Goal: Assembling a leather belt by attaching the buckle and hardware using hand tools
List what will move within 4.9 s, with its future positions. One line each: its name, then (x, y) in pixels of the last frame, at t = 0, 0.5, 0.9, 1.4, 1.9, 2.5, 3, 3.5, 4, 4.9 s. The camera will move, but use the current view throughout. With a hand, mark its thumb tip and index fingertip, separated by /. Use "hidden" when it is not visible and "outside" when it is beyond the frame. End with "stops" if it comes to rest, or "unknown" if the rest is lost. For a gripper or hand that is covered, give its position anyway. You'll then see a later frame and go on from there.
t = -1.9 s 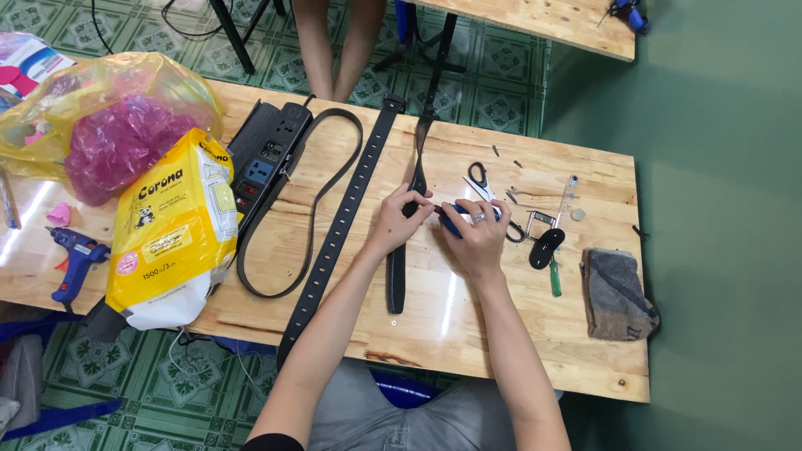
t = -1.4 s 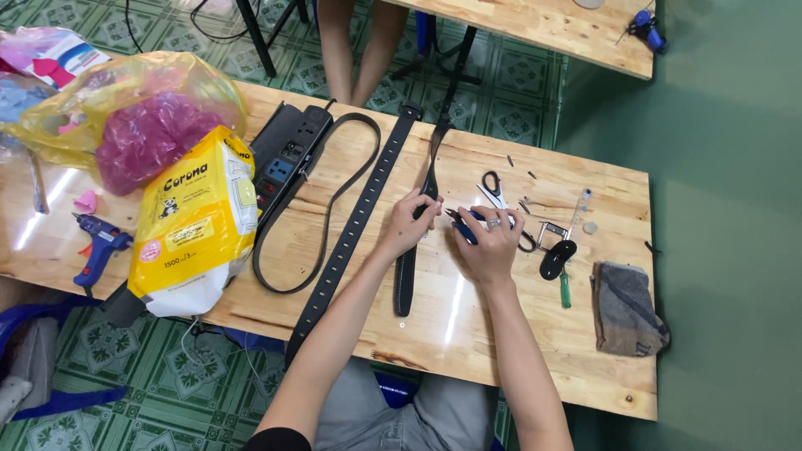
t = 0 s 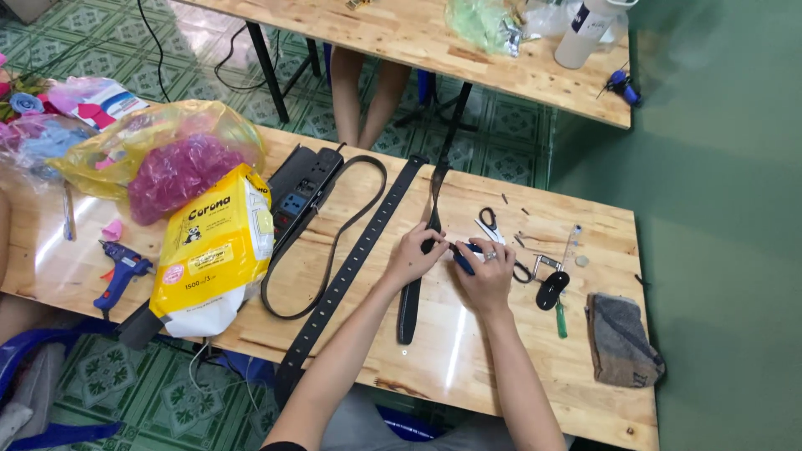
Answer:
left hand: (445, 247)/(442, 246) (436, 237)/(416, 202) (438, 236)/(438, 226) (442, 238)/(444, 230) (439, 239)/(440, 230) (441, 242)/(441, 230) (441, 244)/(440, 230) (441, 245)/(440, 230) (433, 234)/(438, 230) (432, 228)/(442, 229)
right hand: (457, 255)/(457, 245) (459, 251)/(463, 238) (456, 253)/(459, 240) (464, 254)/(465, 238) (466, 254)/(465, 238) (457, 250)/(462, 233) (462, 248)/(479, 225) (464, 249)/(471, 241) (464, 247)/(471, 238) (459, 249)/(465, 239)

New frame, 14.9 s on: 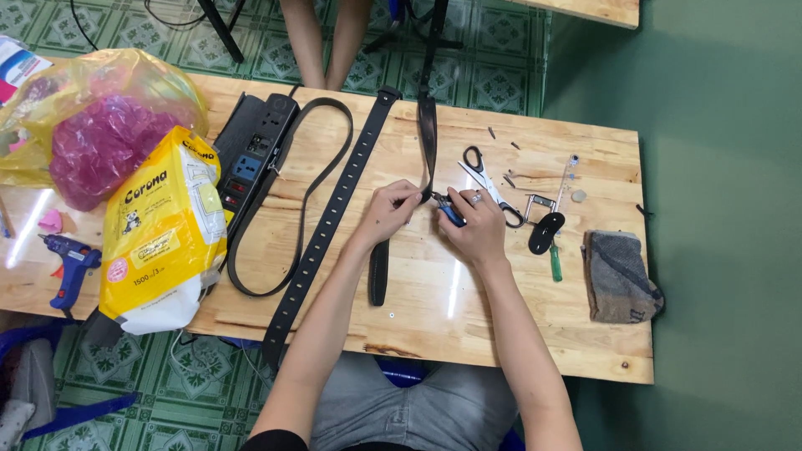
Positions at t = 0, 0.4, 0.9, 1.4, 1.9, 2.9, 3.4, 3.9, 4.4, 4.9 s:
left hand: (418, 195)/(428, 197) (416, 188)/(423, 182) (420, 191)/(427, 185) (418, 191)/(426, 185) (418, 193)/(423, 183) stops

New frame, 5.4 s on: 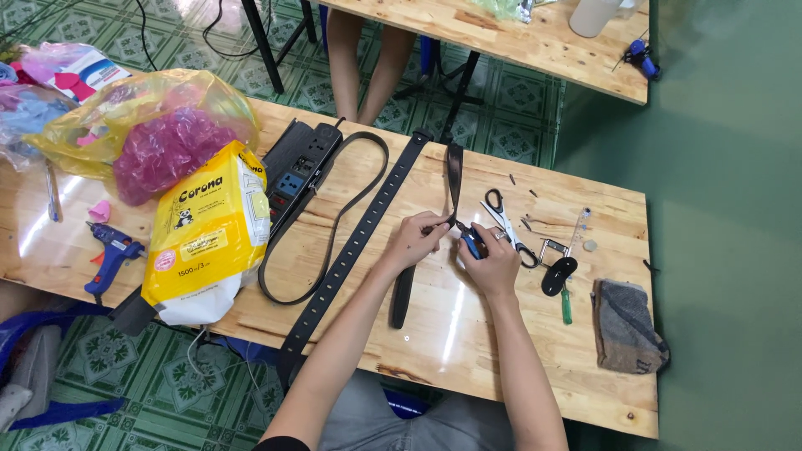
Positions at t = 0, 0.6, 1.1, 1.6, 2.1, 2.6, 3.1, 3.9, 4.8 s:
plain black leather belt strap: (449, 222) (449, 221) (449, 222) (448, 222) (449, 221) (448, 219) (446, 215) (438, 220) (435, 208)
left hand: (446, 226)/(451, 215) (446, 226)/(450, 213) (445, 225)/(450, 215) (445, 225)/(450, 214) (446, 224)/(450, 215) (447, 223)/(448, 222) (444, 221)/(442, 225) (447, 222)/(442, 223) (445, 207)/(440, 208)
right hand: (463, 241)/(473, 227) (463, 241)/(472, 226) (463, 242)/(473, 227) (469, 240)/(480, 225) (462, 241)/(474, 225) (461, 242)/(473, 227) (464, 238)/(477, 221) (476, 238)/(491, 220) (467, 234)/(482, 221)

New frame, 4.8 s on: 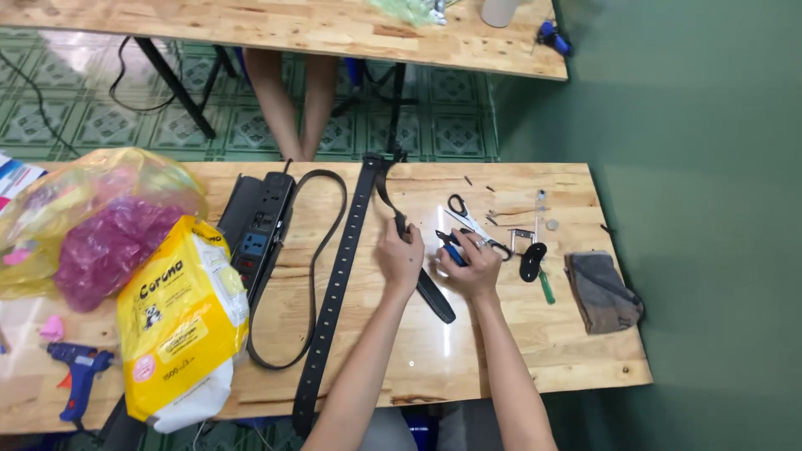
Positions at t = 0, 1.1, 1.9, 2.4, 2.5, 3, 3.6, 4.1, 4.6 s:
plain black leather belt strap: (403, 232) (416, 219) (424, 219) (428, 219) stops
left hand: (412, 229)/(408, 231) (427, 222)/(422, 212) (430, 221)/(430, 212) (432, 224)/(434, 215) stops
right hand: (440, 250)/(451, 234) (446, 233)/(456, 217) stops

